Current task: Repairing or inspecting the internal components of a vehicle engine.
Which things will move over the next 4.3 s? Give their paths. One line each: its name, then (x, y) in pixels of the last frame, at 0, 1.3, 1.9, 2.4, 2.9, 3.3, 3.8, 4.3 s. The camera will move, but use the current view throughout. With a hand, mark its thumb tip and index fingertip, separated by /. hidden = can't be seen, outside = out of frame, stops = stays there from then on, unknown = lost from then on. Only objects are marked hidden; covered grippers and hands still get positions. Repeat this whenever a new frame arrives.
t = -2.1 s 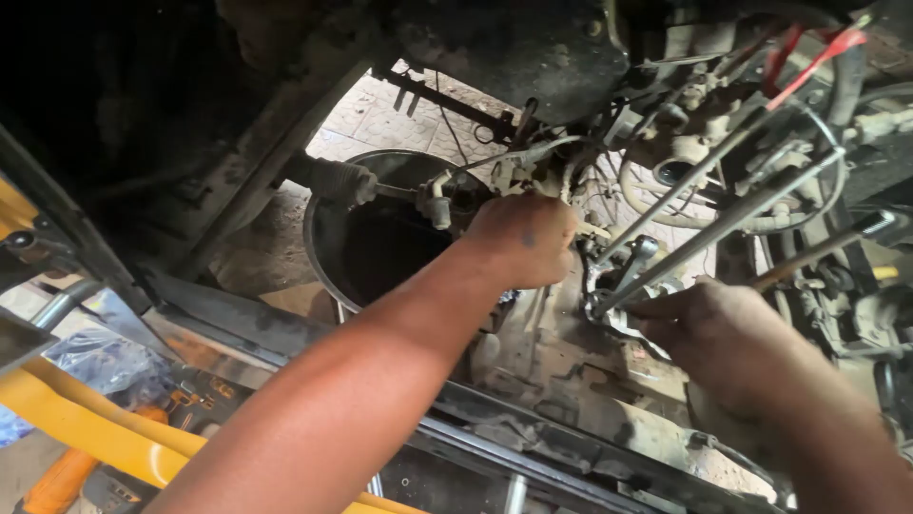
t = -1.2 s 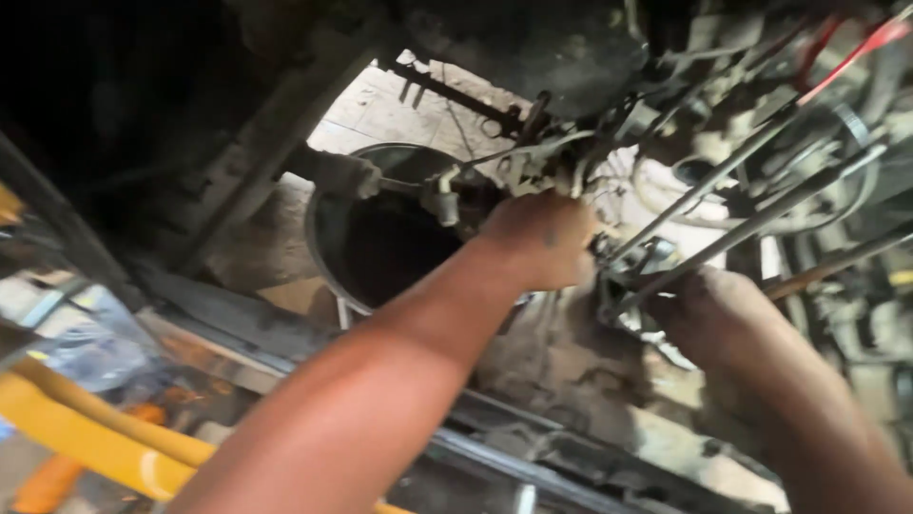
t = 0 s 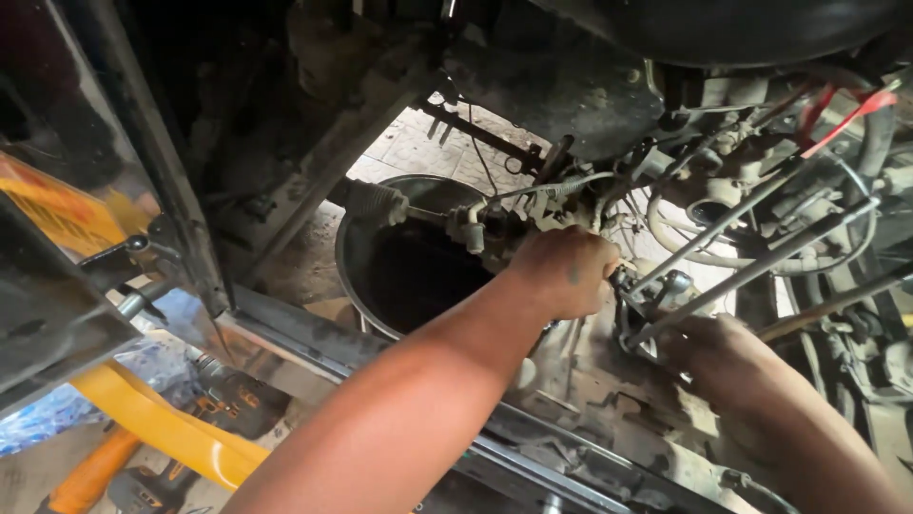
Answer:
flat dark metal scraper blade: (651, 347) (680, 368) (690, 358) (698, 348) (755, 334) (803, 350) (889, 397) (863, 389)
left hand: (591, 286)/(600, 278) (601, 290)/(599, 279) (593, 307)/(590, 296) (588, 281)/(588, 272) (592, 289)/(590, 278) (618, 281)/(601, 277) (641, 281)/(629, 270) (592, 208)/(579, 203)
right hand: (668, 350)/(650, 331) (704, 374)/(690, 376) (667, 379)/(662, 361) (695, 367)/(703, 332) (731, 346)/(729, 304) (790, 442)/(834, 400) (802, 455)/(868, 399) (790, 455)/(842, 393)

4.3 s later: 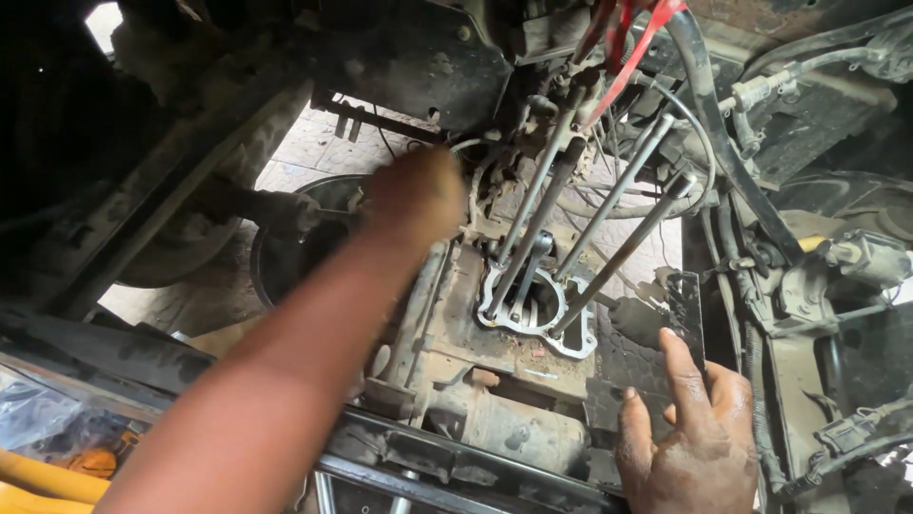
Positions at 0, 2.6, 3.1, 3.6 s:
flat dark metal scraper blade: (685, 326) hidden (587, 293) (573, 303)
left hand: (444, 184)/(436, 182) (455, 174)/(447, 163) (453, 168)/(452, 168) (452, 161)/(452, 164)

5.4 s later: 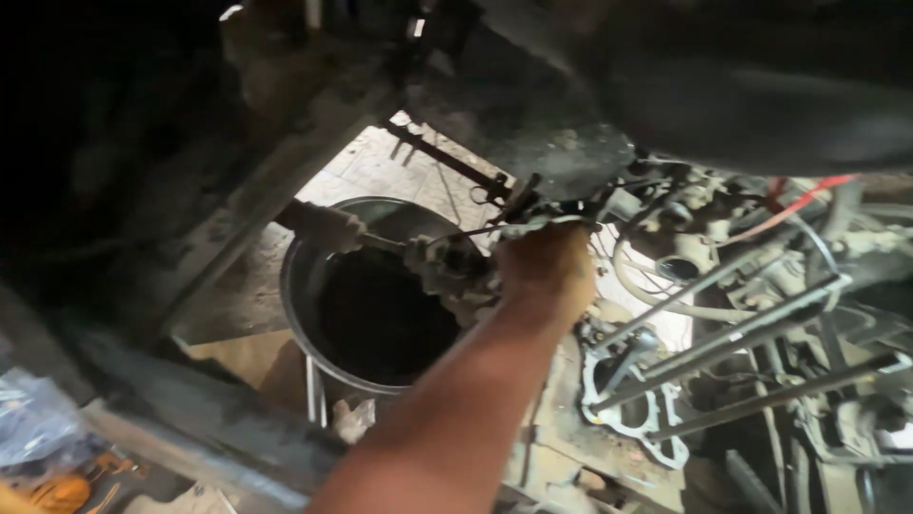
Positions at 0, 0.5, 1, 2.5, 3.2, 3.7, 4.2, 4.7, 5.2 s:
flat dark metal scraper blade: hidden hidden hidden (641, 382) (644, 367) (673, 379) (656, 391) (640, 372) (633, 365)
blue and white patterned rag: hidden (480, 321) (563, 349) (470, 338) (468, 330) (475, 340) (463, 348) (469, 338) (478, 331)
left hand: (578, 255)/(571, 254) (544, 257)/(522, 259) (650, 274)/(641, 287) (532, 298)/(488, 275) (520, 300)/(489, 281) (524, 300)/(496, 281) (526, 302)/(493, 282) (523, 301)/(495, 283) (512, 296)/(501, 283)

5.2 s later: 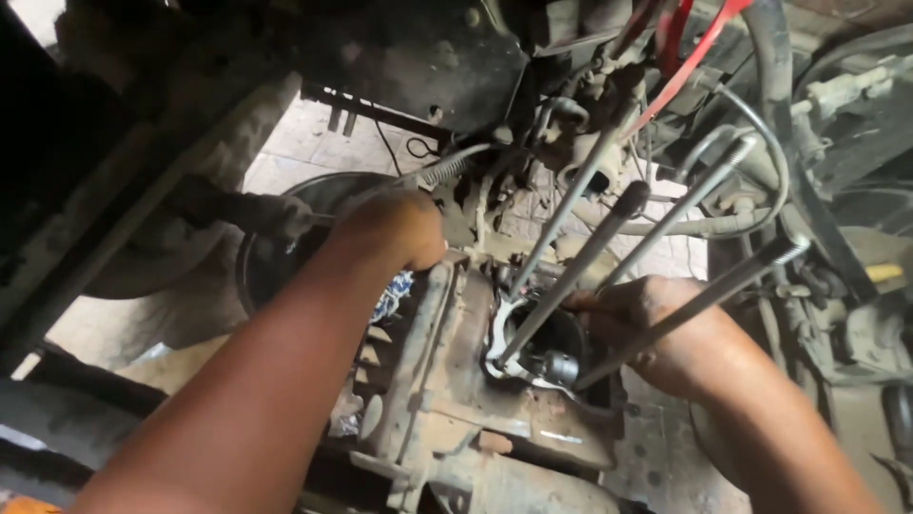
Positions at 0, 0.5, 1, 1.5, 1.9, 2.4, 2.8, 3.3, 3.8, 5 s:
flat dark metal scraper blade: (564, 304) (553, 329) (562, 320) (549, 316) (545, 308) (559, 311) (568, 321) (559, 328) (552, 329) (575, 327)
blue and white patterned rag: (391, 296) (387, 317) (398, 300) (414, 308) (428, 316) (438, 348) (447, 376) (449, 377) (446, 354) (411, 320)
left hand: (418, 252)/(414, 242) (415, 258)/(406, 243) (435, 244)/(415, 225) (489, 301)/(479, 266) (497, 312)/(511, 270) (456, 268)/(449, 233) (505, 332)/(481, 308) (500, 340)/(484, 309) (495, 312)/(483, 289) (465, 273)/(472, 269)
right hand: (586, 311)/(568, 315) (588, 336)/(574, 326) (583, 328)/(573, 323) (560, 332)/(562, 309) (571, 337)/(561, 311) (579, 341)/(567, 307) (576, 350)/(571, 317) (574, 359)/(563, 325) (579, 366)/(557, 330) (601, 362)/(585, 330)

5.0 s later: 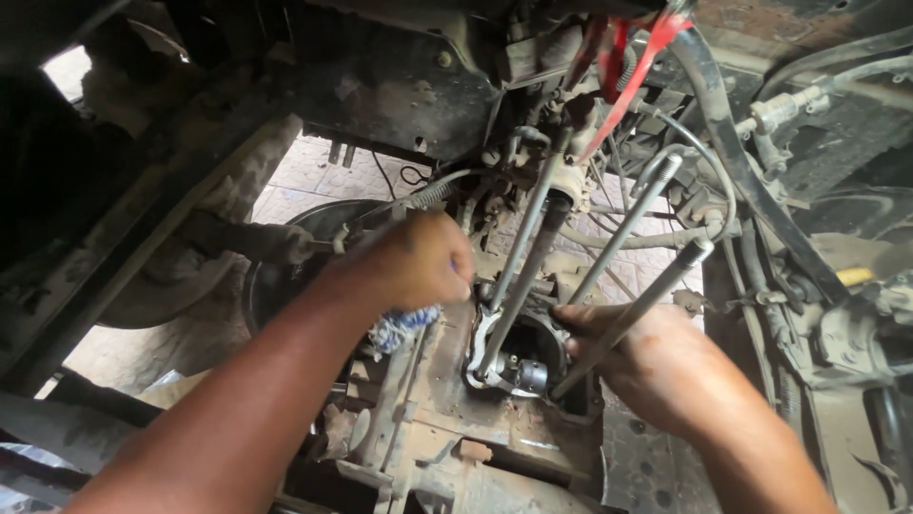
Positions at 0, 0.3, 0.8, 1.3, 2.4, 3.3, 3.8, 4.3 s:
flat dark metal scraper blade: (556, 321) (564, 333) (556, 310) (566, 320) (689, 355) (463, 324) hidden hidden
blue and white patterned rag: (404, 323) (426, 304) (451, 264) (416, 261) (341, 269) hidden hidden (348, 302)
left hand: (451, 277)/(458, 273) (478, 272)/(499, 262) (470, 237)/(475, 230) (403, 217)/(403, 210) (326, 212)/(325, 202) (382, 328)/(414, 310) (398, 335)/(404, 316) (369, 254)/(366, 246)
right hand: (580, 352)/(567, 324) (579, 366)/(570, 343) (578, 331)/(571, 317) (590, 354)/(575, 333) (755, 366)/(730, 341) (512, 414)/(514, 367) unknown

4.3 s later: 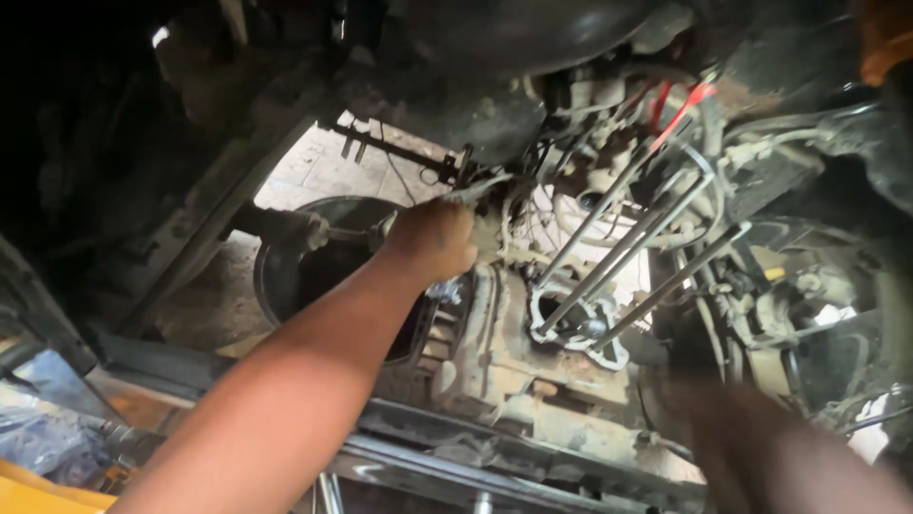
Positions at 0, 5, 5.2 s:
blue and white patterned rag: (445, 290) hidden (465, 295)
left hand: (471, 249)/(461, 241) (507, 220)/(504, 223) (483, 218)/(470, 216)

